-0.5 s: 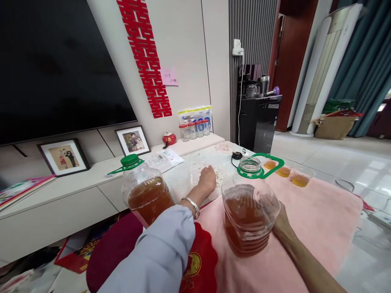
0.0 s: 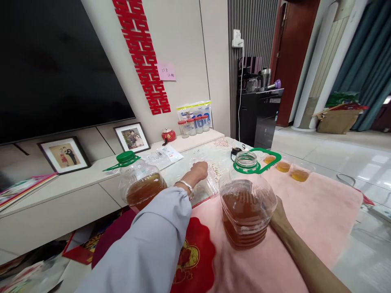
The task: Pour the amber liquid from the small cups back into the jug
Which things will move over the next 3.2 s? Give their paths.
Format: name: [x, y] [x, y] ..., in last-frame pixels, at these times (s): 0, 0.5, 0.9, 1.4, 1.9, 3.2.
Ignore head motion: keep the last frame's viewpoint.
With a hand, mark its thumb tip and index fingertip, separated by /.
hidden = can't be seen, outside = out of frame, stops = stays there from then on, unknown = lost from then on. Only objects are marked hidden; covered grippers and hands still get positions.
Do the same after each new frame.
empty clear plastic cup: hidden [198, 189] [197, 189] [193, 193] [170, 240] [174, 254]
left hand: [209, 175]/[206, 171] [209, 184]/[204, 181] [210, 183]/[206, 179] [210, 180]/[205, 177] [189, 215]/[187, 220] [228, 280]/[207, 227]
right hand: [255, 191]/[258, 198] [255, 189]/[256, 194] [255, 189]/[256, 193] [256, 189]/[256, 193] [256, 190]/[256, 192] [257, 189]/[256, 188]

